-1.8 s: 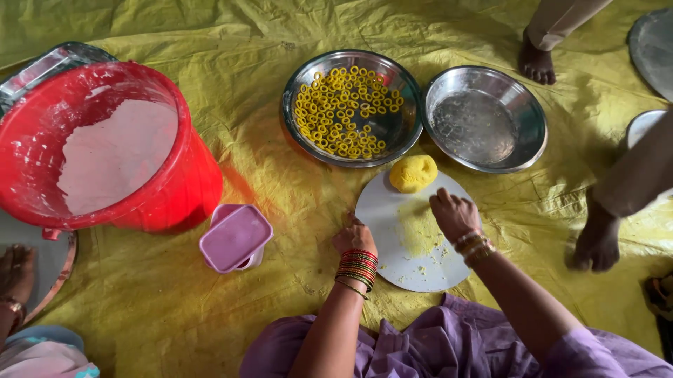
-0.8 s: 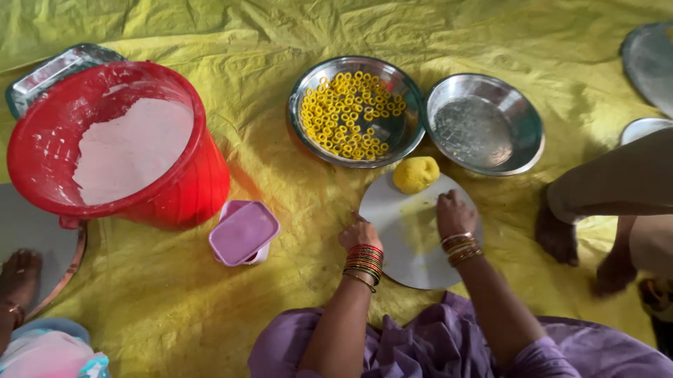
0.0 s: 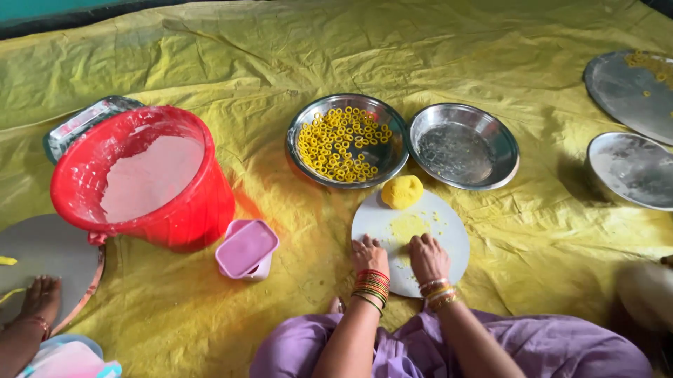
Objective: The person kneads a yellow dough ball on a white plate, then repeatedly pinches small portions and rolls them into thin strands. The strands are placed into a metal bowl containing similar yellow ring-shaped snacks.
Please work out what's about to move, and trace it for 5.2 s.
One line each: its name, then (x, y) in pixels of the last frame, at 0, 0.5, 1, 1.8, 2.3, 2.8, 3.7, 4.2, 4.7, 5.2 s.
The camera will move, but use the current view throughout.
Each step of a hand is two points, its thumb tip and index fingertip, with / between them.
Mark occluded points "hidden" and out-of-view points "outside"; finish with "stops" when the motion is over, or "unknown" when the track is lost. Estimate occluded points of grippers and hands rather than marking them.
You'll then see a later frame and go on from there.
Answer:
small bit of yellow dough: (420, 238) (399, 222) (405, 217) (394, 215) (387, 222) (412, 216) (424, 210) (397, 235) (395, 252) (405, 236)
left hand: (377, 252)/(371, 238) (373, 251)/(371, 253) (371, 247)/(368, 250) (368, 250)/(368, 256) (369, 251)/(367, 254) (371, 250)/(365, 250) stops
right hand: (412, 247)/(414, 247) (393, 230)/(396, 232) (399, 224)/(402, 222) (390, 227)/(388, 222) (389, 232)/(387, 227) (412, 227)/(412, 223) (422, 224)/(422, 217) (398, 248)/(395, 244) (396, 263)/(394, 257) (409, 253)/(406, 244)

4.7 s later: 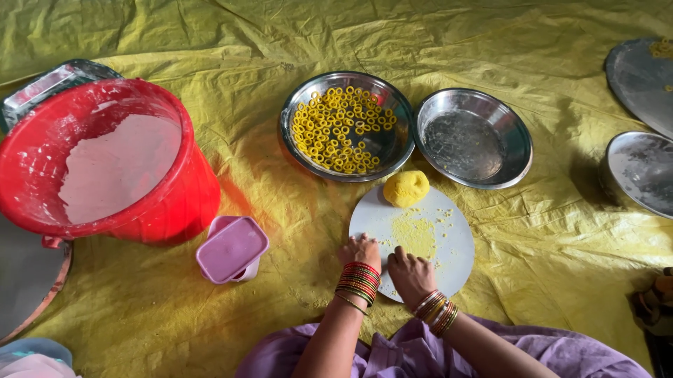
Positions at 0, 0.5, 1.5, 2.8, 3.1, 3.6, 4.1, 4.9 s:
small bit of yellow dough: (396, 252) (407, 235) (422, 228) (426, 214) (420, 252) (425, 214) (392, 254) (408, 217)
left hand: (371, 244)/(364, 247) (371, 248)/(363, 245) (371, 252)/(364, 248) (371, 251)/(364, 248) (371, 245)/(363, 246) (370, 254)/(361, 249) (363, 257)/(371, 235) (363, 252)/(373, 237)
right hand: (397, 264)/(395, 258) (410, 254)/(408, 244) (421, 245)/(423, 236) (432, 229)/(434, 225) (426, 263)/(428, 263) (429, 232)/(431, 225) (392, 268)/(390, 257) (408, 234)/(410, 226)

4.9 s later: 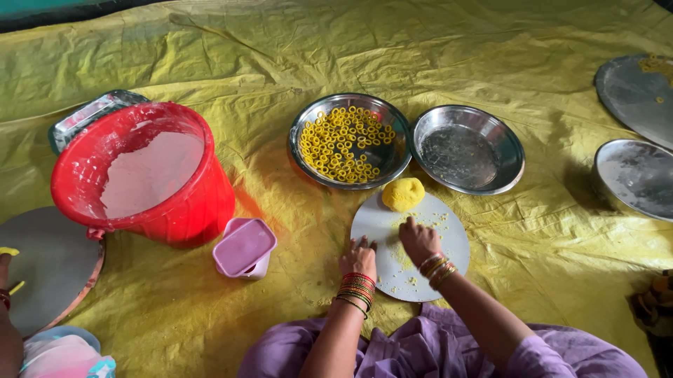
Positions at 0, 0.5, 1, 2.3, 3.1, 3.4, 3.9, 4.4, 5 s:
small bit of yellow dough: (406, 223) (381, 224) (404, 221) (389, 222) (399, 215) (420, 208) (428, 210) (410, 215) (387, 225)
left hand: (363, 254)/(373, 241) (364, 261)/(362, 266) (361, 255)/(369, 232) (361, 254)/(363, 247) (357, 258)/(357, 255) (358, 253)/(365, 236) (355, 252)/(356, 236) (360, 256)/(360, 248) (362, 255)/(362, 253)
right hand: (406, 238)/(408, 231) (377, 241)/(382, 235) (403, 232)/(405, 227) (390, 231)/(391, 226) (394, 226)/(396, 221) (416, 219)/(421, 213) (424, 218)/(429, 215) (409, 224)/(413, 219) (386, 234)/(389, 227)

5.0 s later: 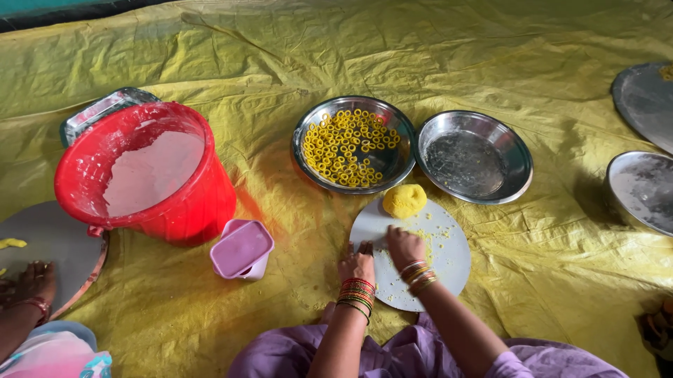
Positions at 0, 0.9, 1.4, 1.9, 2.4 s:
small bit of yellow dough: (392, 230) (465, 230) (419, 252) (448, 237) (440, 239)
left hand: (364, 261)/(364, 259) (366, 257)/(369, 238) (361, 253)/(366, 237) stops
right hand: (391, 240)/(394, 233) (463, 240)/(465, 239) (420, 261)/(423, 260) (447, 238)/(445, 239) (453, 230)/(446, 239)

